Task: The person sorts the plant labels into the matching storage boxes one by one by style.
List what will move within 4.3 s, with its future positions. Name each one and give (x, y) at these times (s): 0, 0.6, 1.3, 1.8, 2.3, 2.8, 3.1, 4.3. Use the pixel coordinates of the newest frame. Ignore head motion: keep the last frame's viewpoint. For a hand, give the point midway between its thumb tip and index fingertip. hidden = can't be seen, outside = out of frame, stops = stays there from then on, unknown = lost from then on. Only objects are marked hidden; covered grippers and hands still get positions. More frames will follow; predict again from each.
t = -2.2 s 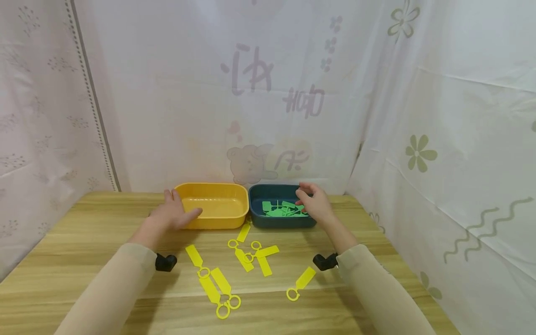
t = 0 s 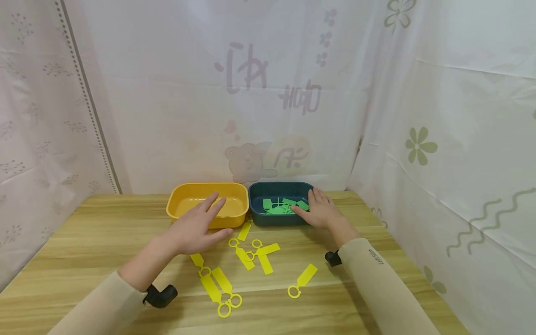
left hand: (238, 214) (237, 214) (232, 217) (218, 225) (217, 239) (235, 245) (251, 253) (254, 254)

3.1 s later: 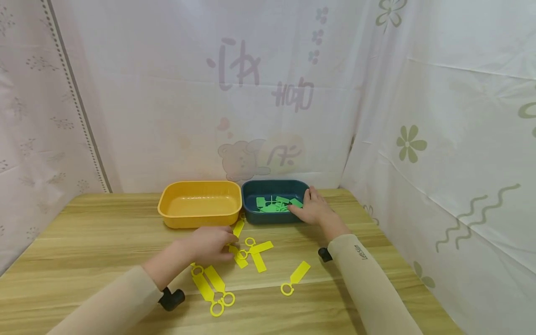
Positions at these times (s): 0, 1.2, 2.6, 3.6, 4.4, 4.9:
yellow ring plant label: (258, 248) (259, 254) (210, 194) (196, 209) stops
left hand: (244, 252) (246, 252) (205, 201) (207, 201) (273, 242) (292, 279)

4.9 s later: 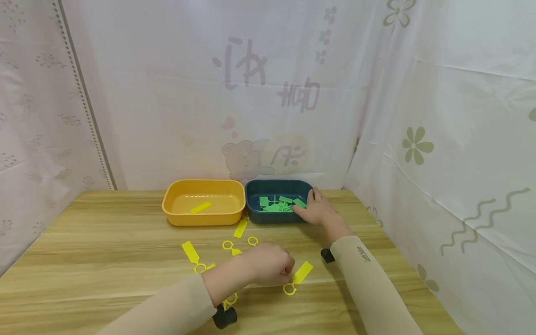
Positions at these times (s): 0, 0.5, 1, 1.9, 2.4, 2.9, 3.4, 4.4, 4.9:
yellow ring plant label: (301, 275) (301, 275) (298, 278) (292, 278) (270, 245) (239, 208) (219, 193) (204, 205) (204, 205)
left hand: (295, 280) (295, 287) (290, 289) (283, 283) (262, 252) (234, 218) (216, 203) (203, 200) (221, 207)

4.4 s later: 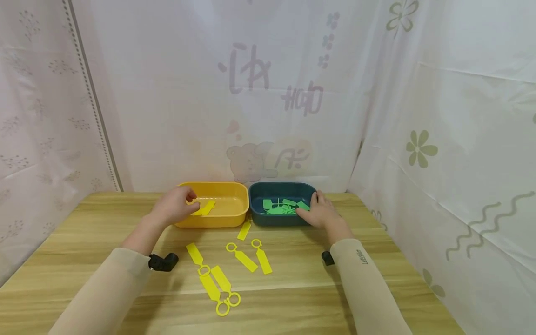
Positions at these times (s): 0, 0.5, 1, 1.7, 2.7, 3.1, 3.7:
yellow ring plant label: (245, 230) (245, 230) (245, 230) (247, 229) (244, 242) (242, 241) (245, 229)
left hand: (207, 202) (224, 209) (250, 228) (254, 248) (243, 250) (241, 246) (241, 235)

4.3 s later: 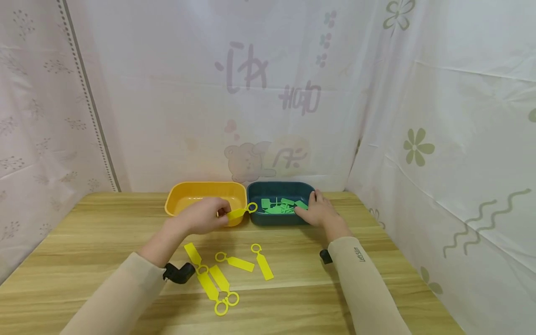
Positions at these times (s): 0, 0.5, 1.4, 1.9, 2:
yellow ring plant label: (239, 212) (231, 202) (223, 210) (223, 210) hidden
left hand: (237, 220) (231, 207) (223, 196) (232, 205) (236, 208)

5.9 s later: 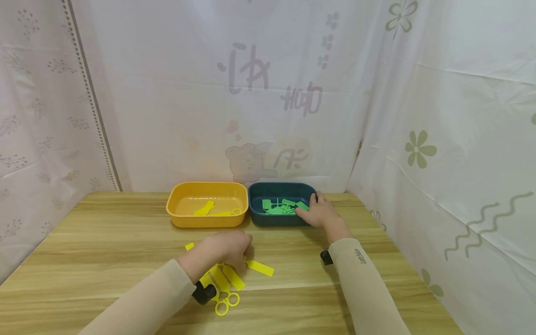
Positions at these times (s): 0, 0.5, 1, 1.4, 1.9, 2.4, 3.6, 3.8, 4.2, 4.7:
yellow ring plant label: (189, 247) (189, 247) (189, 247) (196, 260) (196, 256) (196, 257) (207, 239) (213, 222) (201, 194) (196, 184)
left hand: (253, 264) (249, 262) (214, 257) (204, 256) (207, 255) (211, 255) (222, 239) (224, 226) (219, 198) (205, 186)

